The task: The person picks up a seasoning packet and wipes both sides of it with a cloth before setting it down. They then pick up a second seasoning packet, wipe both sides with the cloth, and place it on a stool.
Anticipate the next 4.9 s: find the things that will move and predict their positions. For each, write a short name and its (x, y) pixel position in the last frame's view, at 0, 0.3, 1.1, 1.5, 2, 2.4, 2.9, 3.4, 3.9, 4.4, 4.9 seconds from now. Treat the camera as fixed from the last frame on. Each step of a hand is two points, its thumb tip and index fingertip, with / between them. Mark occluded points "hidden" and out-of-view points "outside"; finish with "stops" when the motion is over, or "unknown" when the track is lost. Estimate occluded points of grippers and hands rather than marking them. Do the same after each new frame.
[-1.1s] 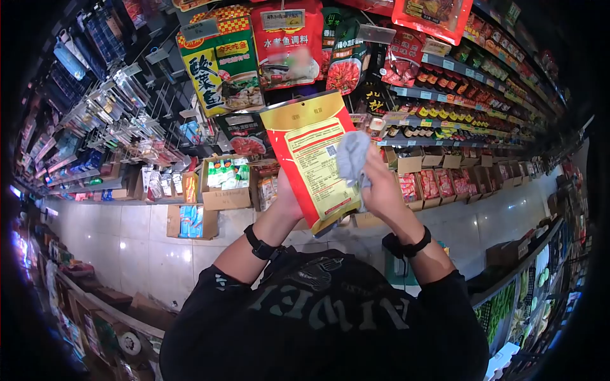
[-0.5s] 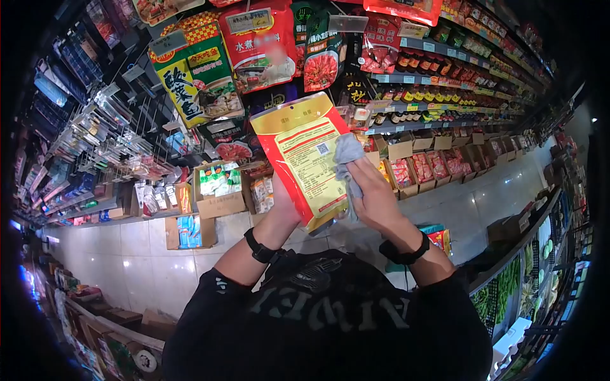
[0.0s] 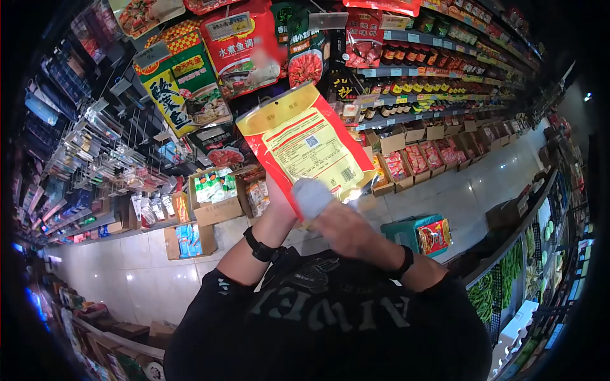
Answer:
red and gold seasoning packet: (305, 152) (286, 163) (311, 178) (426, 203) (444, 205) (428, 198) (451, 227) (442, 237) (439, 236) (442, 225) (432, 213)
grey cloth: (312, 198) (340, 175) (357, 194) (413, 224) (449, 244) (424, 268) (443, 253) (434, 251) (435, 252) (447, 245) (446, 233)
left hand: (271, 152)/(305, 137) (256, 159)/(293, 145) (300, 174)/(336, 172) (405, 205)/(404, 181) (436, 197)/(434, 199) (425, 191)/(421, 193) (452, 217)/(449, 221) (438, 230)/(437, 227) (439, 233)/(434, 229) (438, 223)/(437, 222) (433, 210)/(426, 213)
right hand: (337, 226)/(323, 208) (340, 219)/(335, 202) (357, 221)/(369, 200) (427, 222)/(418, 214) (453, 230)/(449, 232) (429, 253)/(428, 253) (453, 244)/(446, 245) (440, 244)/(437, 250) (440, 241)/(437, 246) (451, 235)/(445, 239) (442, 230)/(449, 231)

